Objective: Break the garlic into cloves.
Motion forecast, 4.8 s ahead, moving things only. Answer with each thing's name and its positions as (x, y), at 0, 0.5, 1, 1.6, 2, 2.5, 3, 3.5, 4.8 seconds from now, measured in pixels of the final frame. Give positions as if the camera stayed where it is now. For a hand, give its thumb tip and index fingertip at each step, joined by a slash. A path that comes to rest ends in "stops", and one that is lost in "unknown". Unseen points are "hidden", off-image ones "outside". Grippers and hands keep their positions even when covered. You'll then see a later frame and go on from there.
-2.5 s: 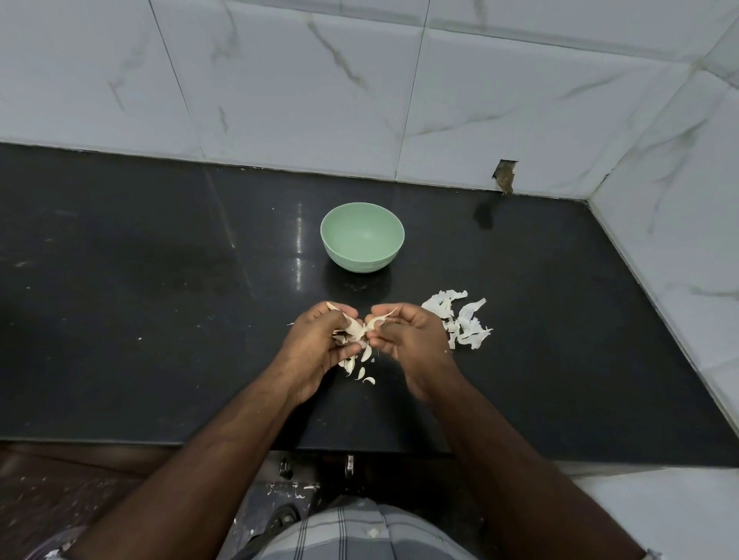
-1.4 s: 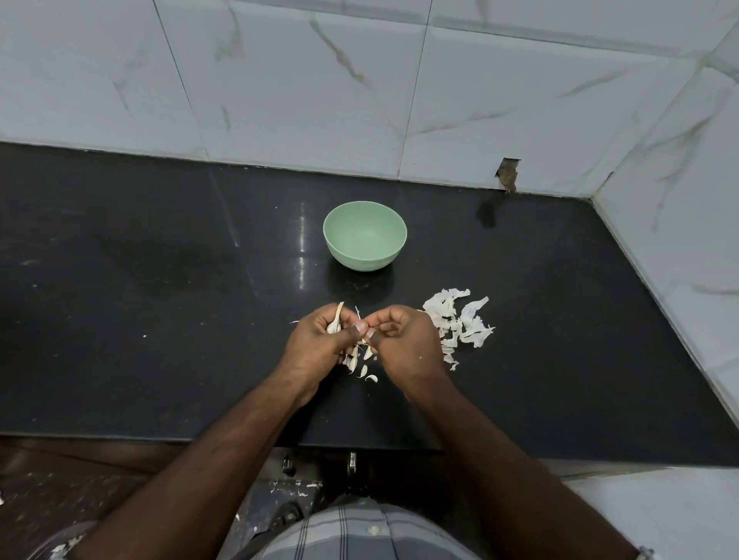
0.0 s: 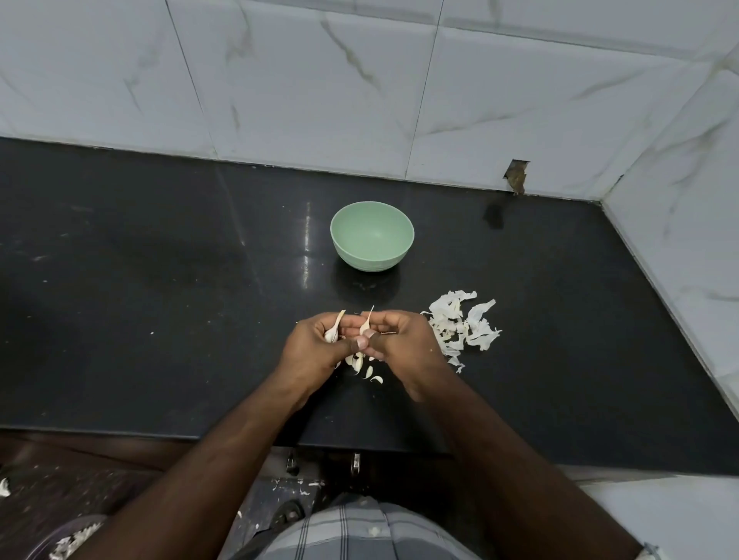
garlic bulb with stem: (333, 331) (340, 334) (339, 332) (344, 332) (342, 329) (336, 326) (344, 326) (337, 324) (326, 315)
left hand: (366, 342)/(366, 325) (365, 344)/(363, 340) (367, 343)/(366, 335) (371, 344)/(366, 339) (369, 340)/(365, 337) (369, 338)/(362, 327) (370, 326)/(365, 326) (372, 332)/(371, 327) (342, 319)/(348, 317)
right hand: (365, 337)/(360, 320) (367, 331)/(362, 333) (365, 340)/(367, 331) (374, 338)/(370, 332) (372, 334)/(369, 329) (367, 329)/(364, 321) (375, 327)/(362, 321) (373, 326)/(368, 324) (379, 325)/(376, 319)

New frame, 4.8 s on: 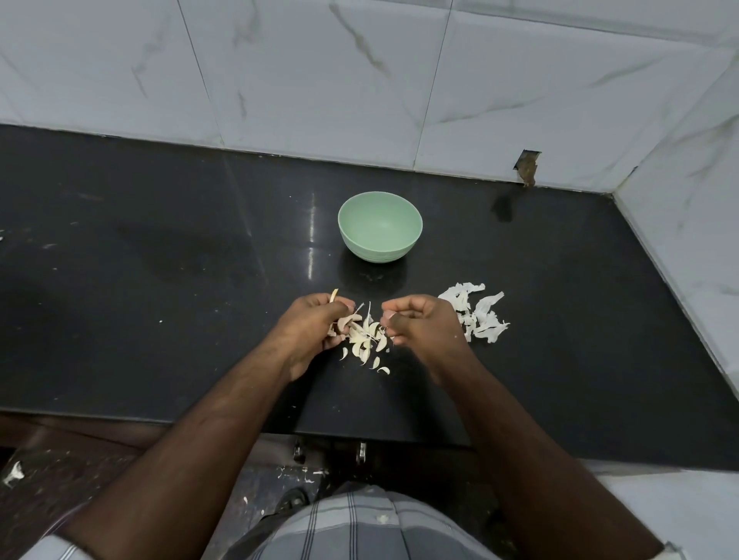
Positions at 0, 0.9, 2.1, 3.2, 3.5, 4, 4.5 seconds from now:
garlic bulb with stem: (334, 305) (339, 321) (370, 307) (346, 311) stops
left hand: (350, 310)/(355, 308) (348, 307)/(374, 296) (374, 306)/(373, 303) (375, 312)/(377, 306) (376, 319)/(375, 319) (376, 317)/(376, 316) (378, 316)/(373, 324)
right hand: (386, 316)/(384, 309) (358, 331)/(348, 310) (378, 315)/(375, 307) (381, 316)/(381, 306) (381, 329)/(376, 317) (377, 325)/(380, 315) (382, 320)/(375, 315)

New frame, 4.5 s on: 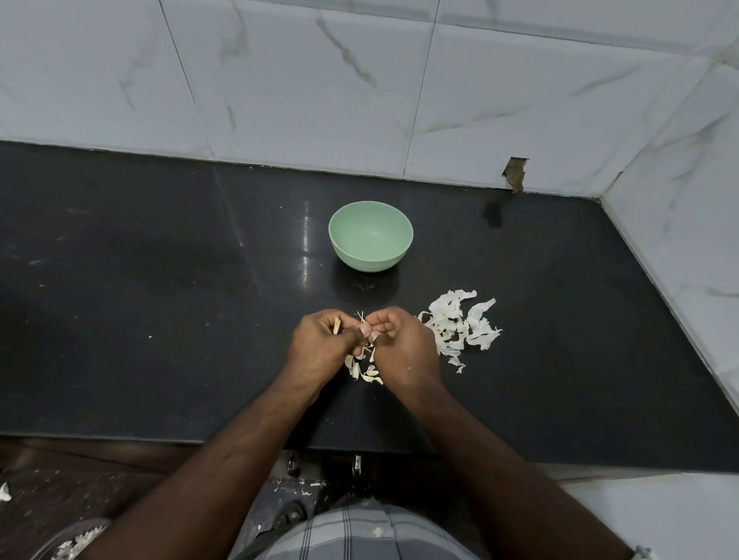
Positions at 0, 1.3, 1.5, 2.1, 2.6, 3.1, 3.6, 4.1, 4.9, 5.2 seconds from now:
garlic bulb with stem: (336, 328) (352, 317) (354, 317) (337, 320) (348, 321) (350, 319) (334, 321) (326, 320) (444, 316) hidden
left hand: (369, 327)/(365, 334) (362, 313)/(368, 305) (362, 317)/(361, 308) (346, 320)/(346, 308) (354, 320)/(351, 312) (356, 323)/(354, 313) (341, 321)/(336, 309) (331, 320)/(330, 315) (444, 316)/(454, 315) (405, 301)/(410, 293)
right hand: (373, 330)/(367, 325) (358, 325)/(351, 327) (366, 321)/(355, 319) (370, 333)/(373, 324) (357, 333)/(355, 327) (368, 327)/(369, 325) (369, 325)/(371, 310) (374, 327)/(372, 322) (482, 338)/(475, 331) (431, 349)/(425, 336)

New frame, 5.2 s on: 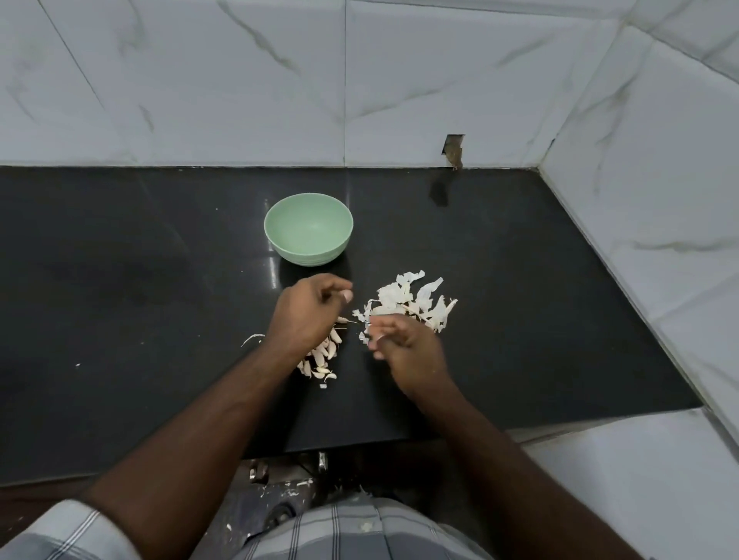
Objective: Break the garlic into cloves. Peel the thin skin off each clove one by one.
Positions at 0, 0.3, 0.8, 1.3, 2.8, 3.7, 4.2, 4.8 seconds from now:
garlic clove: hidden hidden hidden hidden (334, 323) (315, 311) (314, 312) (309, 310)
pile of white garlic skins: (409, 305) (421, 296) stops
left hand: (346, 291)/(351, 283) (293, 314)/(294, 297) (304, 324)/(306, 302) (290, 313)/(295, 295) (309, 319)/(307, 299) (313, 311)/(322, 325) (307, 311)/(312, 311) (304, 310)/(309, 304)
right hand: (378, 336)/(369, 324) (381, 319)/(376, 301) (339, 319)/(336, 301) (361, 322)/(353, 311) (342, 323)/(335, 317) (316, 308)/(308, 296) (306, 320)/(311, 308) (302, 320)/(302, 309)

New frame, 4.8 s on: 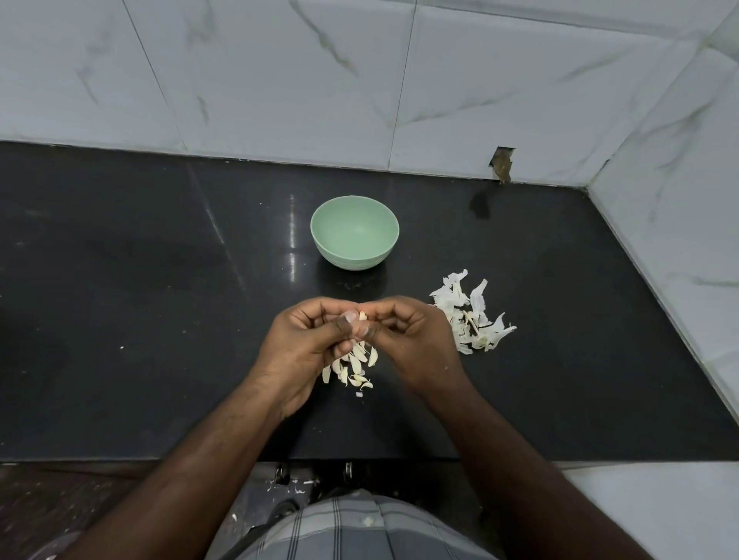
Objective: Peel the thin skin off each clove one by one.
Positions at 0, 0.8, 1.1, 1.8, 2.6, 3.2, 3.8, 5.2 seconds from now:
left hand: (357, 319)/(360, 312) (363, 331)/(361, 319) (362, 331)/(362, 324) (362, 333)/(359, 322) (355, 323)/(355, 314) (364, 331)/(365, 323) (349, 315)/(351, 302) (363, 326)/(364, 317)
right hand: (353, 328)/(356, 317) (365, 327)/(372, 309) (368, 331)/(376, 315) (374, 323)/(375, 312) (425, 312)/(417, 307) (371, 323)/(374, 310) (381, 333)/(376, 320) (374, 318)/(374, 300)

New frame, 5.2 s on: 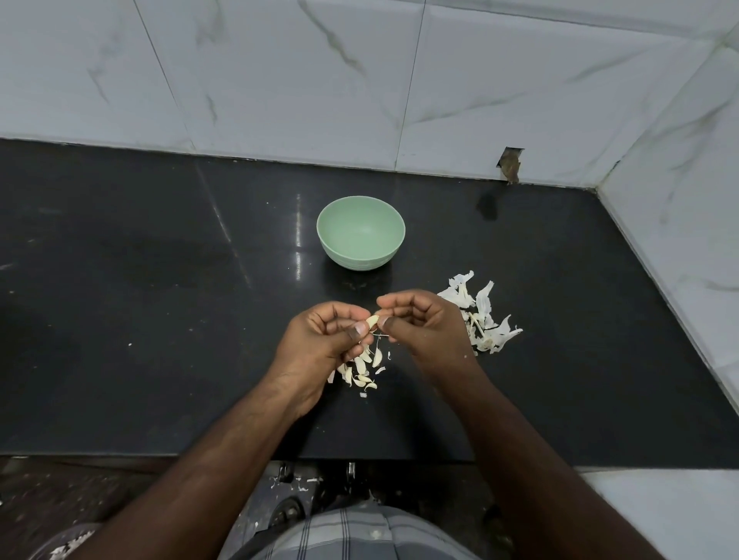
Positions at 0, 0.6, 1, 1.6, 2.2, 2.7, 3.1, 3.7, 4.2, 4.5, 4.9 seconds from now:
right hand: (379, 319)/(380, 301) (382, 329)/(377, 308) (429, 315)/(411, 307) (383, 324)/(384, 308) (390, 323)/(391, 305) (389, 330)/(385, 311) (442, 322)/(420, 313) (384, 325)/(381, 332) (384, 330)/(380, 331) (386, 323)/(382, 324) (382, 329)/(387, 318)

